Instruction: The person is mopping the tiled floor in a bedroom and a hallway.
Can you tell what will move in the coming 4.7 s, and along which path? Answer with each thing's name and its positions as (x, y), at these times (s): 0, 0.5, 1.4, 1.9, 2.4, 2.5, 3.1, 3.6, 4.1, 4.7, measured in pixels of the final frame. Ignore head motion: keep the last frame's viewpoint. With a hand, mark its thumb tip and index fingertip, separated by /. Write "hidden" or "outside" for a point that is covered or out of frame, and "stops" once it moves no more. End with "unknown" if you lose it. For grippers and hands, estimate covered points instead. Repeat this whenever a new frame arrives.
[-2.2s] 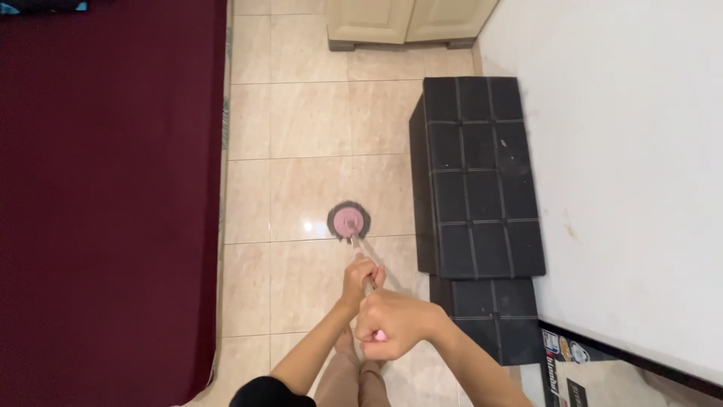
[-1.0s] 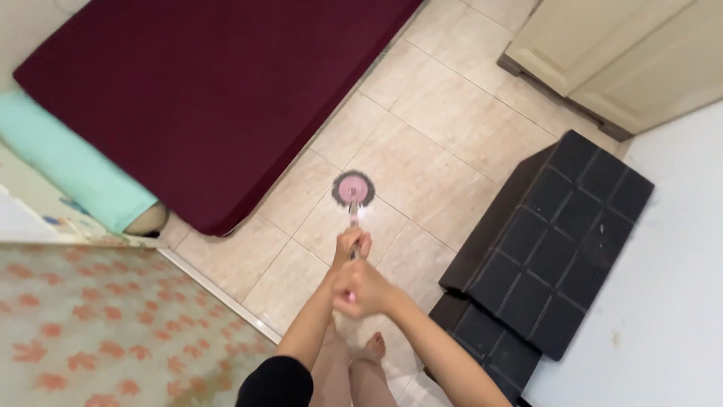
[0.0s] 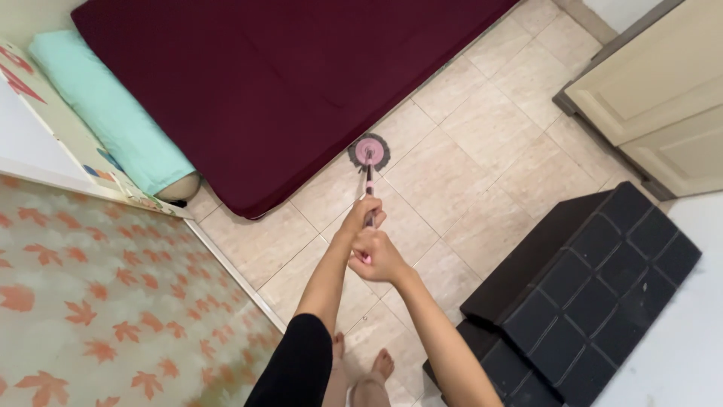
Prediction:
pink spin mop with steel handle: (369, 179) (327, 222) (354, 233) (379, 237) (379, 368) (385, 380) (393, 286) (408, 354) (418, 320) (424, 364)
left hand: (381, 213)/(371, 215) (355, 251)/(343, 255) (380, 265)/(363, 267) (387, 259)/(377, 256) (380, 362)/(373, 360) (386, 369)/(376, 372) (399, 304)/(387, 311) (409, 347)/(397, 352) (423, 331)/(408, 340) (426, 361)/(408, 365)
right hand: (353, 257)/(368, 257) (340, 313)/(352, 316) (345, 318)/(347, 322) (345, 307)/(360, 318) outside outside (358, 388)/(380, 401) outside outside outside

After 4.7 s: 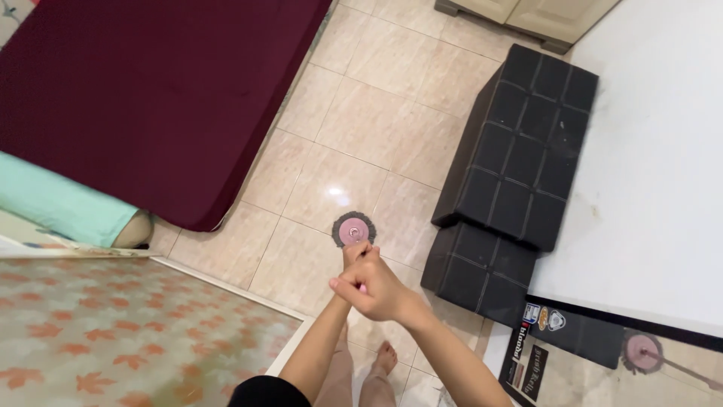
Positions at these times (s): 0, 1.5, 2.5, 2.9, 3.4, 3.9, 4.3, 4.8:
pink spin mop with steel handle: (355, 235) (334, 209) (286, 229) (283, 202) (395, 266) (421, 201) (420, 255) (445, 210)
left hand: (377, 247)/(364, 257) (357, 230)/(350, 239) (310, 238)/(306, 254) (297, 220)/(289, 233) (397, 271)/(386, 284) (417, 231)/(406, 236) (417, 258)/(402, 266) (437, 239)/(426, 241)
right hand: (334, 284)/(365, 293) (322, 276)/(346, 277) (275, 305)/(297, 297) (272, 287)/(287, 287) (364, 332)/(391, 343) (384, 284)/(399, 292) (398, 277)/(416, 296) (401, 275)/(409, 288)

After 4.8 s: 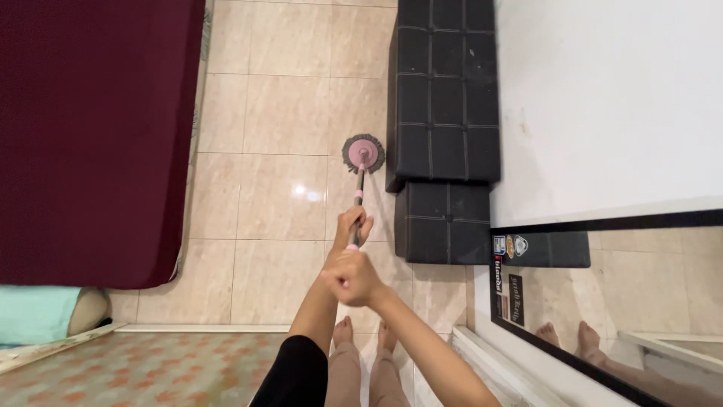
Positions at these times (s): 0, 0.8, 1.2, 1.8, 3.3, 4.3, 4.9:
pink spin mop with steel handle: (360, 187) (377, 174) (368, 223) (369, 271) (252, 347) (117, 354) (85, 368)
left hand: (371, 216)/(361, 222) (393, 209)/(377, 212) (400, 232)/(394, 224) (416, 263)/(410, 258) (313, 308)/(304, 311) (163, 304)/(175, 311) (138, 327)/(151, 335)
right hand: (326, 274)/(340, 284) (354, 254)/(370, 266) (381, 216)/(391, 250) (400, 244)/(406, 284) outside (163, 365)/(163, 341) (144, 385)/(148, 368)

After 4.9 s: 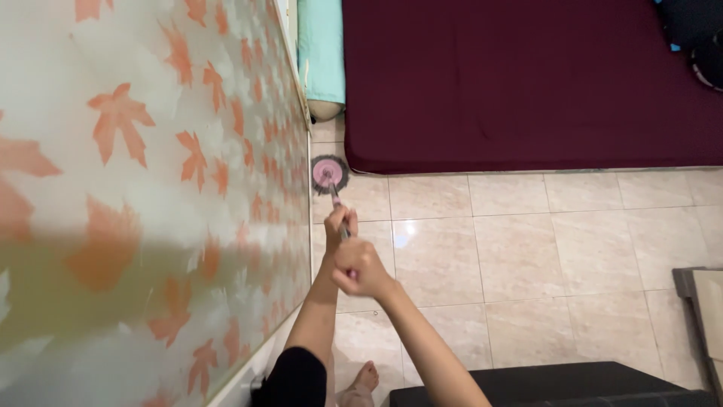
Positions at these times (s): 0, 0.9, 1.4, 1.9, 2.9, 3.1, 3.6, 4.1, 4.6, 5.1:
pink spin mop with steel handle: (334, 192) (344, 256) (342, 246) (327, 163) (364, 249) (374, 243) (386, 279) (408, 244) (358, 318) (396, 258)
left hand: (353, 208)/(347, 219) (365, 263)/(357, 277) (367, 243)/(360, 260) (347, 179)/(336, 191) (381, 246)/(372, 256) (397, 252)/(383, 260) (412, 279)/(398, 286) (425, 256)/(411, 261) (396, 305)/(392, 305) (409, 282)/(390, 284)
right hand: (339, 268)/(354, 271) (358, 340)/(368, 333) (366, 303)/(382, 302) (310, 201)/(331, 200) (353, 290)/(383, 299) (382, 290)/(401, 292) (397, 315)/(421, 326) (418, 302)/(436, 312) (381, 347)/(410, 356) (371, 321)/(377, 341)

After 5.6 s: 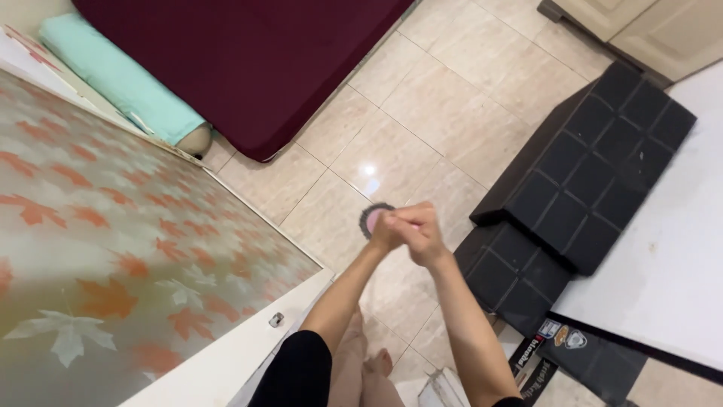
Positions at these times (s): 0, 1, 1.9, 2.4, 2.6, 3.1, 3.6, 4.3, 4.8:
pink spin mop with steel handle: (375, 220) (349, 265) (368, 241) (352, 264) (395, 313) (314, 267) (384, 336) (307, 360) (385, 312)
left hand: (418, 221)/(409, 220) (395, 255)/(394, 253) (407, 243)/(408, 243) (407, 255)/(405, 253) (417, 274)/(412, 274) (363, 233)/(357, 236) (433, 297)/(435, 297) (368, 347)/(370, 341) (391, 330)/(379, 328)
right hand: (389, 218)/(397, 235) (390, 281)/(400, 304) (413, 268)/(416, 290) (408, 249)/(413, 283) (402, 268)/(411, 291) (327, 246)/(350, 262) (421, 298)/(440, 327) (341, 350)/(343, 382) (336, 380)/(341, 404)

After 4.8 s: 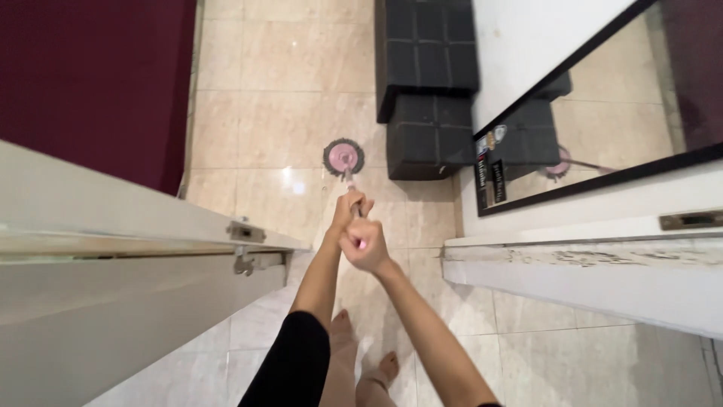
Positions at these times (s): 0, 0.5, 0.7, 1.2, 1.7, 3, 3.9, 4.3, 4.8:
pink spin mop with steel handle: (348, 176) (368, 251) (384, 210) (405, 241) (473, 212) (417, 280) outside outside outside
left hand: (370, 200)/(361, 207) (413, 233)/(407, 233) (401, 220)/(394, 224) (425, 246)/(416, 251) (472, 229)/(460, 231) (421, 280)/(419, 283) outside outside outside
right hand: (344, 233)/(361, 244) (399, 222)/(416, 238) (387, 250)/(401, 261) (422, 246)/(441, 268) (445, 258)/(461, 269) (429, 331)/(448, 339) (242, 397)/(255, 389) outside outside

